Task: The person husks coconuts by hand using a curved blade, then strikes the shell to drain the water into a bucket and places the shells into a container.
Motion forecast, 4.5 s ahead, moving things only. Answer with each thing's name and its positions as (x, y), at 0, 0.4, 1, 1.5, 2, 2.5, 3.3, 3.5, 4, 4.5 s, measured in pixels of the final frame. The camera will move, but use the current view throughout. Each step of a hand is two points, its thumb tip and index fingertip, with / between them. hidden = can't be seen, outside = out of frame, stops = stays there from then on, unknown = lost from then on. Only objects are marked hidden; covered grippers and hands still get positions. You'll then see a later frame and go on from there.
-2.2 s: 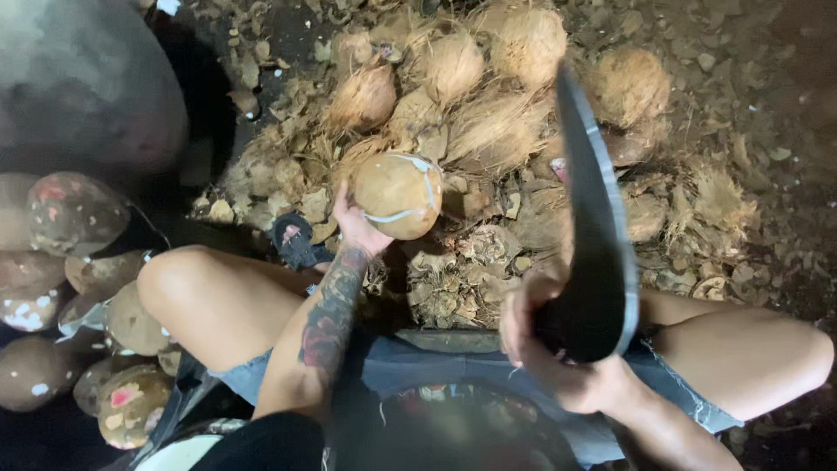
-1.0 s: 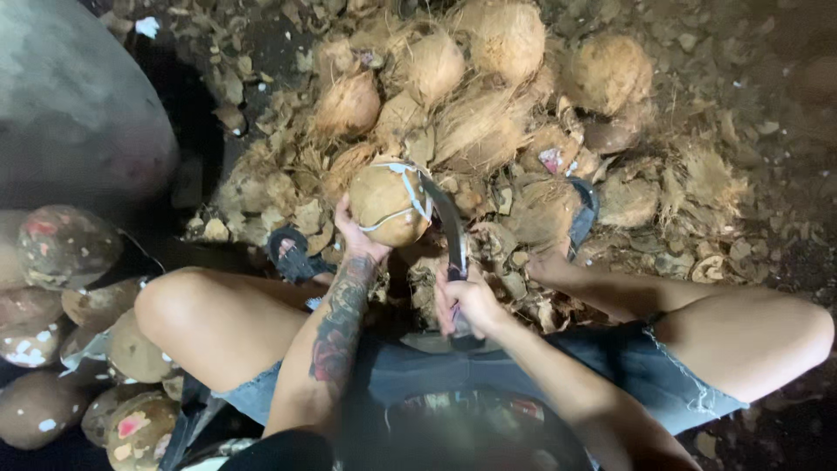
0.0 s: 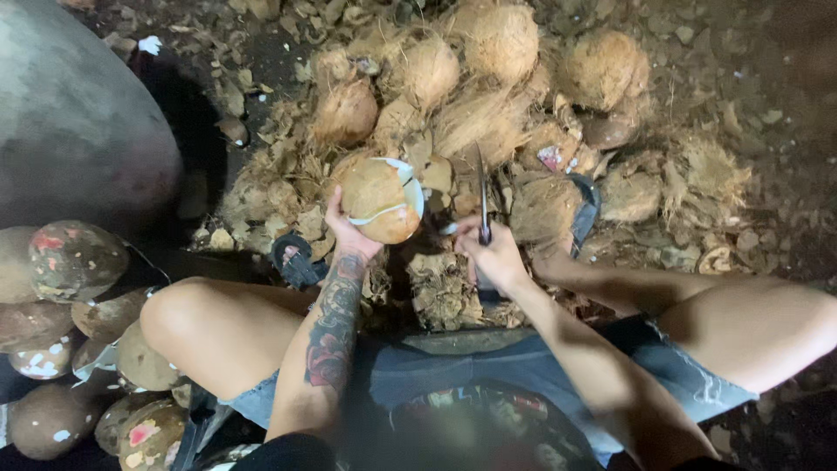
curved blade with black handle: (483, 203) (481, 181) (528, 142) (529, 155) stops
cracked peeled coconut: (382, 200) (390, 202) (388, 185) (386, 157) (389, 154) (329, 152) (336, 169) (346, 173) (356, 165) (105, 188)
white coconut flesh piece: (449, 229) (443, 223) (443, 223) (443, 223) (443, 223) (443, 223) (438, 219) (413, 184) (365, 160) hidden
left hand: (339, 187)/(371, 175) (377, 174)/(371, 172) (371, 152)/(369, 162) (374, 145)/(362, 109) (388, 161)/(366, 107) (274, 143)/(332, 142) (293, 169)/(336, 171) (303, 168)/(345, 172) (307, 153)/(354, 151) (33, 210)/(60, 210)
right hand: (465, 241)/(460, 235) (472, 225)/(485, 223) (523, 186)/(542, 166) (405, 193)/(409, 108) (420, 191)/(412, 105) (446, 210)/(449, 210) (452, 225)/(454, 216) (432, 189)/(428, 178) (381, 170)/(385, 128) (96, 205)/(80, 124)

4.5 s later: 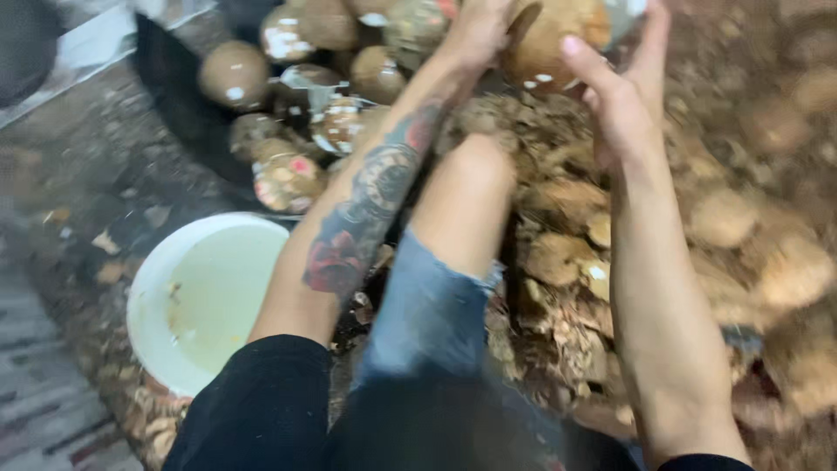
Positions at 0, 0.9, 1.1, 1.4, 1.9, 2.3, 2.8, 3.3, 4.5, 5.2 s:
curved blade with black handle: (682, 343) (682, 343) (682, 343) (682, 343) (682, 343) (682, 343) (682, 343) (682, 343) (682, 343) (656, 331)
cracked peeled coconut: (565, 39) (245, 7) (244, 10) (255, 19) (272, 35) (292, 44) stops
round brown fibrous coconut: hidden hidden hidden hidden hidden hidden hidden hidden (539, 93) (648, 218)
left hand: outside/(507, 8) outside/(239, 8) outside/(195, 8) (267, 36)/(202, 1) (291, 60)/(224, 13) outside (719, 139)/(716, 114) outside (573, 78)/(547, 55) (650, 249)/(671, 196)
right hand: (563, 45)/outside (320, 65)/(321, 40) (321, 68)/(320, 44) (329, 71)/(325, 54) (359, 69)/(354, 60) (532, 5)/outside outside (614, 112)/(614, 105) (713, 294)/(703, 271) (647, 358)/(643, 367)

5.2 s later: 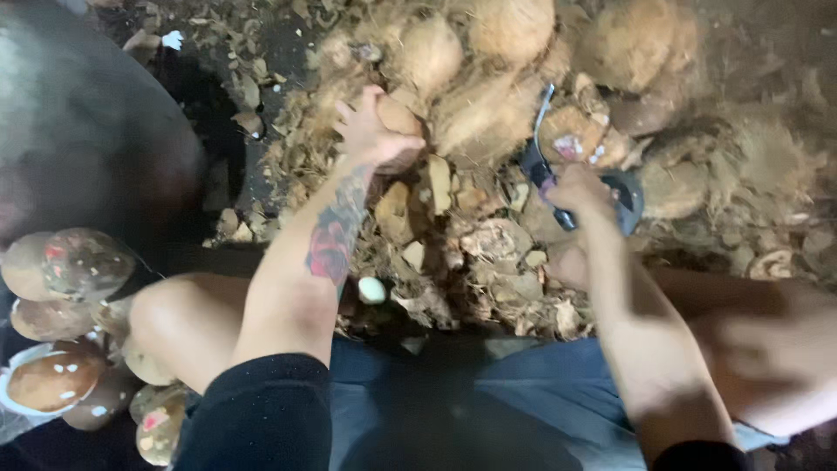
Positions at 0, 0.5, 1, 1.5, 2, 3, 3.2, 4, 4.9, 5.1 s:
curved blade with black handle: (536, 154) (534, 155) (535, 152) (526, 141) (446, 204) (426, 225) (476, 248) (543, 146) (539, 160) (539, 160)
round brown fibrous coconut: (392, 128) (388, 133) (390, 127) (373, 149) (392, 224) (383, 230) (379, 228) (395, 247) (422, 270) (418, 277)
left hand: (422, 143)/(384, 94) (423, 139)/(381, 93) (425, 146)/(382, 96) (306, 132)/(344, 121) (358, 203)/(372, 188) (336, 218)/(369, 207) (331, 217)/(367, 204) (342, 230)/(380, 219) (399, 229)/(423, 227) (391, 235)/(427, 234)
right hand: (546, 188)/(559, 190) (533, 196)/(552, 183) (555, 194)/(554, 176) (492, 205)/(491, 180) (428, 260)/(441, 228) (444, 284)/(444, 288) (449, 281)/(451, 289) (533, 195)/(545, 181) (449, 200)/(450, 257) (463, 181)/(451, 242)

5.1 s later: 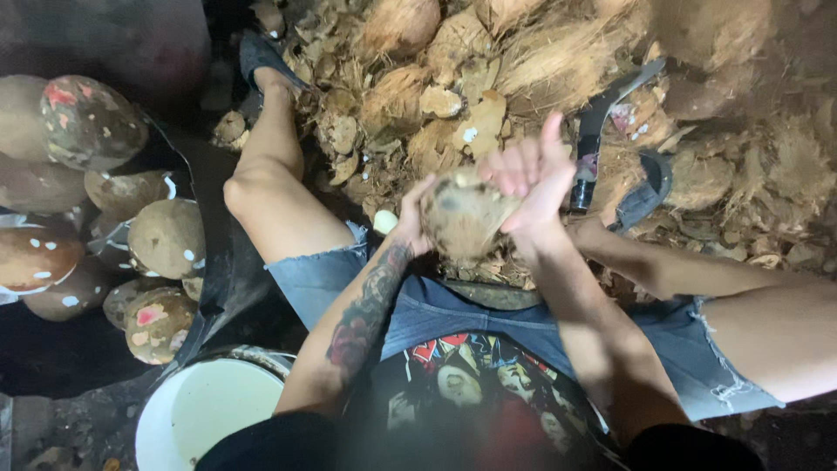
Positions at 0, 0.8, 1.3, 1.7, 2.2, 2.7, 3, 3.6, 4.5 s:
curved blade with black handle: (591, 124) (591, 124) (591, 124) (591, 124) (591, 124) (597, 126) (599, 115) (504, 173) (573, 250)
round brown fibrous coconut: (464, 216) (460, 183) (461, 132) (443, 136) (445, 136) (431, 143) (414, 147) (409, 152) (422, 159)
tuft of coconut husk: (497, 196) (509, 226) (594, 141) (669, 67) hidden hidden hidden hidden hidden
left hand: (434, 170)/(462, 179) (431, 145)/(430, 144) (471, 108)/(444, 99) (430, 106)/(424, 105) (424, 107)/(424, 107) (419, 118)/(411, 116) (399, 117)/(395, 122) (387, 125)/(373, 124) (391, 131)/(391, 129)
right hand: (564, 117)/(537, 178) (489, 153)/(487, 153) (463, 120)/(486, 104) (673, 66)/(739, 17) (794, 169)/outside (573, 174)/(574, 179) (574, 175)/(584, 165) (483, 253)/(484, 248) (487, 269)/(492, 272)

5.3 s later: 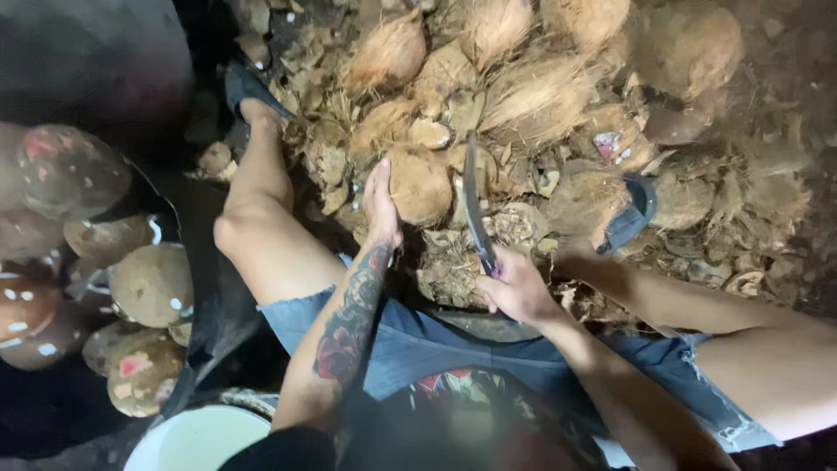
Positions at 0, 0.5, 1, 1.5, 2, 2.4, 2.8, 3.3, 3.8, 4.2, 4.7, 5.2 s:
curved blade with black handle: (472, 209) (477, 225) (455, 228) (440, 226) (455, 230) (428, 193) (473, 226) (447, 217) (501, 198) (467, 207) (630, 234) (499, 203)
left hand: (384, 161)/(383, 161) (377, 161)/(382, 168) (381, 157)/(383, 162) (381, 155)/(384, 161) (385, 149)/(388, 150) (384, 149)/(387, 154) (389, 161)/(387, 160) (386, 161)/(387, 161) (364, 155)/(393, 158) (368, 162)/(397, 165) (365, 157)/(388, 161) (371, 160)/(393, 165)
right hand: (472, 284)/(474, 284) (474, 279)/(477, 284) (473, 298)/(479, 309) (455, 294)/(458, 296) (435, 291)/(440, 291) (450, 299)/(456, 300) (475, 270)/(473, 273) (461, 271)/(464, 282) (469, 271)/(474, 272) (462, 254)/(464, 254) (486, 276)/(495, 281) (477, 276)/(476, 281)

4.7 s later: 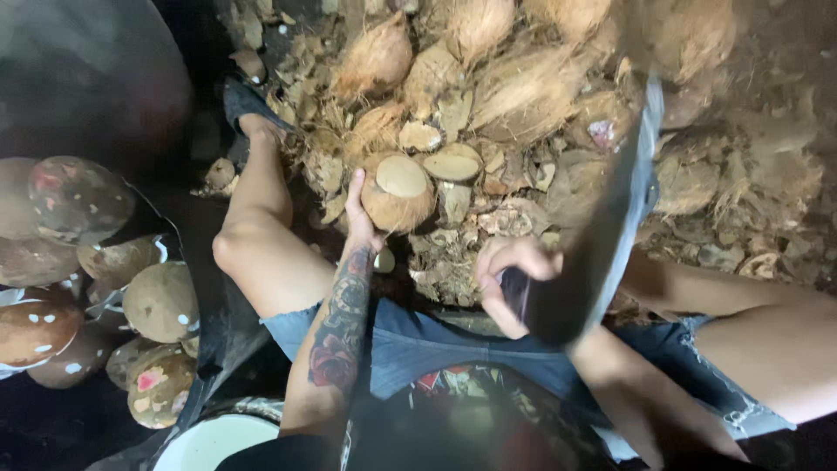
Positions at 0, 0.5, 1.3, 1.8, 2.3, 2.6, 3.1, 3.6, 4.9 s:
curved blade with black handle: (608, 229) (484, 203) (642, 284) (496, 199) (474, 221) (692, 267) (482, 222) (470, 226) (443, 221)
left hand: (358, 166)/(383, 168) (364, 169)/(388, 172) (374, 170)/(380, 169) (378, 169)/(391, 165) (376, 169)/(391, 171) (385, 167)/(382, 168) (380, 173)/(389, 172) (369, 170)/(381, 175) (377, 176)/(397, 180)
right hand: (476, 278)/(484, 282) (470, 277)/(469, 283) (473, 278)/(476, 283) (482, 265)/(481, 264) (481, 268)/(486, 278) (480, 272)/(487, 286) (474, 258)/(477, 262) (483, 281)/(483, 291) (462, 275)/(464, 283)

